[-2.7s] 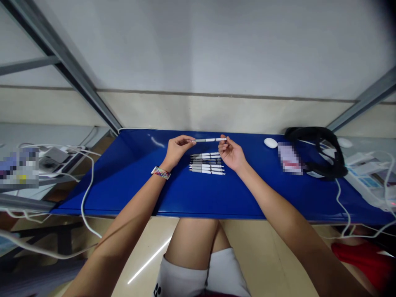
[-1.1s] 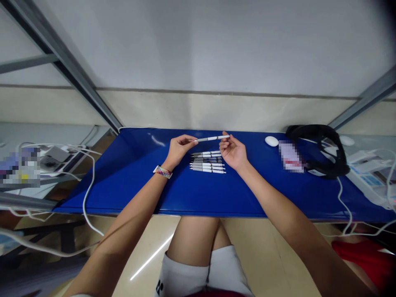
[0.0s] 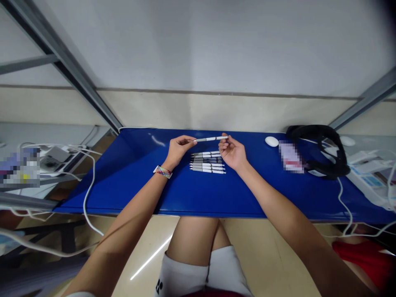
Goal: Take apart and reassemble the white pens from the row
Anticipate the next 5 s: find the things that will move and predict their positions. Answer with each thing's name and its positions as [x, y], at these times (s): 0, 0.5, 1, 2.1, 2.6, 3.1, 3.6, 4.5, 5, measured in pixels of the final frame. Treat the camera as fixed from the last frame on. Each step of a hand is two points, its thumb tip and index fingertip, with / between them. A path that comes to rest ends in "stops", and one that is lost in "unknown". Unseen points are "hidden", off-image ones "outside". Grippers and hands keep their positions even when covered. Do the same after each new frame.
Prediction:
white pen with grey grip: [211, 139] [211, 139] [211, 140] [208, 150] [205, 151] stops
white pen with grey grip: [207, 171] [207, 171] [207, 171] [207, 171] [207, 171] [207, 171] [207, 171] [202, 158] [207, 144]
left hand: [198, 143]/[196, 141] [198, 143]/[196, 141] [199, 143]/[197, 141] [197, 151]/[199, 153] [197, 145]/[200, 147] [198, 142]/[203, 145] [196, 141]/[202, 146] [197, 139]/[203, 143] [200, 142]/[200, 144]
right hand: [227, 136]/[226, 134] [227, 135]/[226, 135] [228, 132]/[227, 135] [219, 148]/[215, 150] [219, 147]/[215, 145] [216, 146]/[211, 143] [209, 155]/[206, 157] [203, 161]/[202, 162] [216, 144]/[217, 146]

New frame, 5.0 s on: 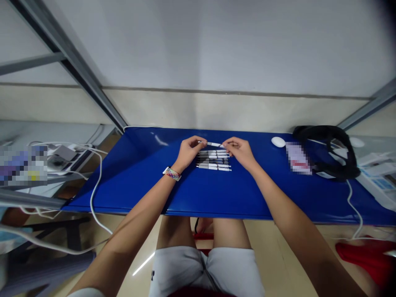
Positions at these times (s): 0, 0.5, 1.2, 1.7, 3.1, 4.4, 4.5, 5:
white pen with grey grip: [214, 144] [214, 142] [214, 142] [214, 143] [217, 140] [220, 138] [218, 140] [214, 141]
left hand: [207, 142]/[207, 144] [205, 141]/[204, 145] [202, 138]/[204, 145] [205, 145]/[205, 143] [197, 138]/[199, 139] [199, 138]/[200, 140] [203, 141]/[203, 142] [205, 144]/[203, 141]
right hand: [223, 144]/[223, 146] [226, 142]/[227, 141] [227, 141]/[227, 140] [227, 142]/[227, 140] [236, 137]/[235, 137] [239, 136]/[238, 136] [234, 138]/[233, 137] [227, 141]/[227, 139]

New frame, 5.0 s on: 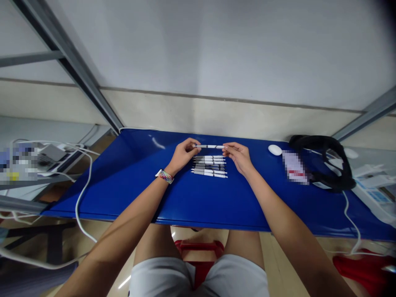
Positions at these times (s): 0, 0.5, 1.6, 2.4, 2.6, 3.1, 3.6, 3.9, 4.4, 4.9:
left hand: [201, 149]/[200, 146] [202, 150]/[201, 137] [202, 148]/[202, 144] [203, 148]/[201, 144] [203, 147]/[202, 144] [204, 149]/[203, 147] [206, 150]/[202, 149] [204, 148]/[200, 146] stops
right hand: [224, 147]/[224, 145] [224, 147]/[224, 146] [223, 148]/[223, 146] [231, 141]/[222, 143] [230, 143]/[224, 142] [232, 141]/[228, 140] [234, 141]/[230, 140] stops

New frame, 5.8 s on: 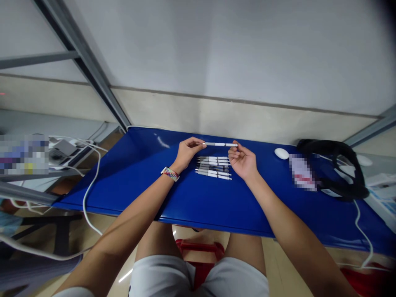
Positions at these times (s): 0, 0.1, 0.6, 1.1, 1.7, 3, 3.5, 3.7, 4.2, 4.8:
white pen with grey grip: [220, 144] [220, 144] [221, 145] [222, 145] [215, 152] [213, 158] stops
white pen with grey grip: [213, 175] [213, 175] [213, 175] [213, 175] [213, 175] [213, 175] [213, 175] [207, 186] [204, 189] [214, 162]
left hand: [207, 146]/[204, 143] [207, 146]/[204, 144] [207, 146]/[204, 144] [208, 147]/[205, 145] [205, 148]/[206, 150] [202, 156]/[203, 159] [201, 155]/[202, 159] [199, 151]/[202, 157] [198, 148]/[202, 155] [211, 155]/[211, 157]
right hand: [237, 145]/[237, 142] [239, 143]/[236, 141] [239, 142]/[236, 140] [238, 141]/[236, 142] [226, 153]/[224, 152] [226, 157]/[223, 159] [225, 158]/[222, 159] [210, 174]/[212, 177] [209, 187]/[209, 189] [218, 161]/[219, 162]

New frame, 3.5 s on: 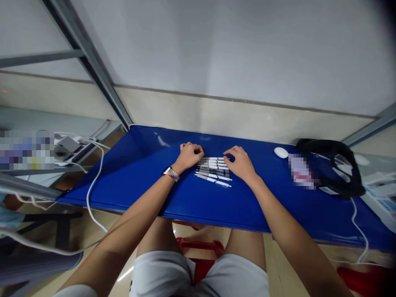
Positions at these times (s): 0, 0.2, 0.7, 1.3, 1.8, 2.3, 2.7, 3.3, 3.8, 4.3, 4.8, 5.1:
white pen with grey grip: [213, 180] [209, 179] [207, 182] [216, 157] [220, 148] [218, 150] [217, 149] [218, 148] [218, 147] [221, 144] [225, 143] [227, 144]
left hand: [201, 153]/[203, 157] [200, 149]/[202, 155] [199, 146]/[203, 153] [212, 153]/[212, 155] [208, 147]/[207, 146] [210, 150]/[208, 150] [210, 148]/[208, 146] [207, 144]/[207, 149] [209, 148]/[207, 145] [204, 144]/[205, 142] stops
right hand: [226, 156]/[223, 157] [211, 171]/[212, 174] [210, 183]/[210, 186] [219, 158]/[219, 160] [232, 147]/[232, 146] [230, 148]/[230, 147] [229, 148]/[229, 147] [231, 147]/[231, 146] [231, 147]/[232, 145] [239, 144]/[240, 143] [242, 146]/[241, 142] [244, 145]/[244, 143]

